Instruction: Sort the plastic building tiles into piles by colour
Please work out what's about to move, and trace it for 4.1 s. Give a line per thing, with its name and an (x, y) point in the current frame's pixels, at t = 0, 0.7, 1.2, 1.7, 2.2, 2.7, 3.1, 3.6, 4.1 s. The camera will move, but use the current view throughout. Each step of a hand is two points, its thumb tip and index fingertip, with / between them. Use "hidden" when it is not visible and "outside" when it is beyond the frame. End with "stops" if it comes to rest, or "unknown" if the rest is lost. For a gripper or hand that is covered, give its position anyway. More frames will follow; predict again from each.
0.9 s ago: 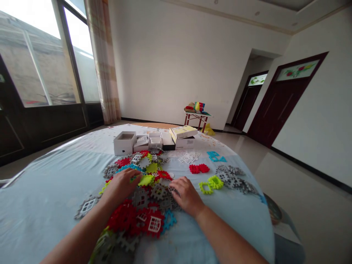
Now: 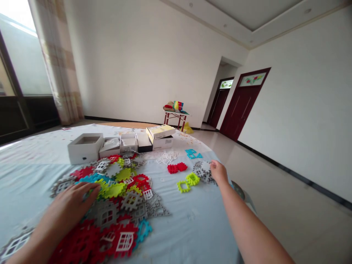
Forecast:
left hand: (100, 190)/(100, 188) (101, 191)/(99, 188) (101, 191)/(100, 188) (100, 190)/(98, 188) (99, 191)/(97, 188) (99, 191)/(98, 188) (101, 191)/(99, 189) (99, 191)/(98, 188) (78, 187)/(78, 187)
right hand: (211, 164)/(208, 161) (189, 178)/(192, 171) (187, 179)/(191, 173) (185, 181)/(188, 173) (201, 175)/(194, 170) (200, 178)/(194, 176) (179, 197)/(176, 184) (157, 197)/(155, 189) (153, 186)/(153, 187)

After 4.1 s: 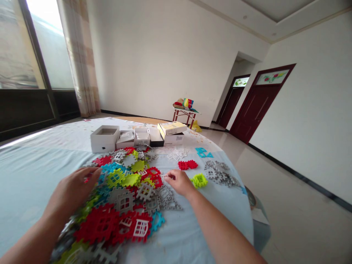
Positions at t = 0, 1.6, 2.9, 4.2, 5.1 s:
grey window tile: (145, 191) (161, 176) (166, 194) stops
lime green window tile: (147, 183) (147, 183) (147, 183) (171, 189) (191, 179)
right hand: (165, 179)/(165, 180) (163, 186)/(164, 171) (172, 183)/(169, 177) (177, 185)/(172, 179) (187, 182)/(190, 173)

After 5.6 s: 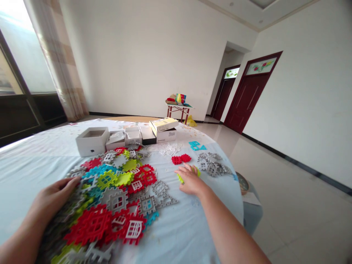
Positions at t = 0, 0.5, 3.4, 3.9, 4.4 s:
grey window tile: (161, 189) (161, 189) (178, 163) (205, 161) (206, 160)
right hand: (182, 185)/(175, 172) (181, 183)/(170, 171) (184, 164)/(181, 164) (212, 158)/(212, 153) (168, 186)/(165, 181)

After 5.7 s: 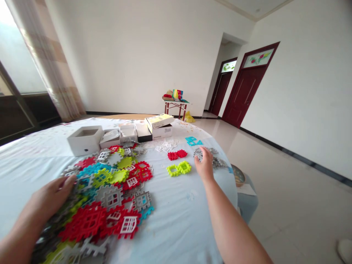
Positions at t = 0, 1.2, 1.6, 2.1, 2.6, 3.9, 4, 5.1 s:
right hand: (197, 157)/(199, 148) (168, 173)/(160, 166) (166, 173)/(156, 168) (166, 173)/(158, 169) (164, 175)/(156, 172) (165, 176)/(159, 173) (166, 176)/(158, 173) (163, 177)/(156, 176)

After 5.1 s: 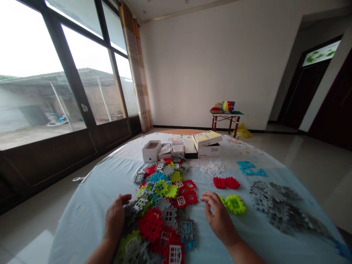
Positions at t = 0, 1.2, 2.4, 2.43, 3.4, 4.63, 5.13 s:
grey lattice tile: hidden (149, 169) (160, 162) (161, 161) (269, 184) hidden hidden
solid grey tile: (168, 170) (168, 170) (168, 170) (168, 170) (168, 170) (169, 167) (238, 188)
left hand: (120, 195)/(130, 198) (126, 198)/(132, 200) (166, 165)/(164, 158) (167, 164)/(165, 157) (263, 176)/(253, 169) (171, 170)/(168, 164) (242, 195)/(239, 182)

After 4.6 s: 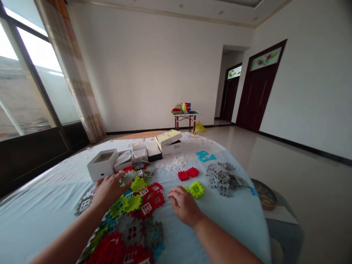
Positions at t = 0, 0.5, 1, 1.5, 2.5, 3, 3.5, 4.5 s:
solid grey tile: (128, 178) (197, 176) (230, 190) stops
lime green lattice tile: hidden hidden (133, 177) (130, 178) (152, 190) (180, 194) (181, 195) (177, 199)
left hand: (131, 182)/(127, 175) (199, 182)/(197, 171) (210, 177)/(207, 167) (131, 179)/(131, 176) (150, 192)/(153, 195) (129, 198)/(131, 193) unknown
right hand: (175, 200)/(167, 198) (173, 200)/(167, 195) (176, 199)/(172, 195) (175, 201)/(167, 201) (163, 216)/(167, 187) (179, 202)/(176, 182) (185, 199)/(179, 182) (155, 262)/(149, 238)

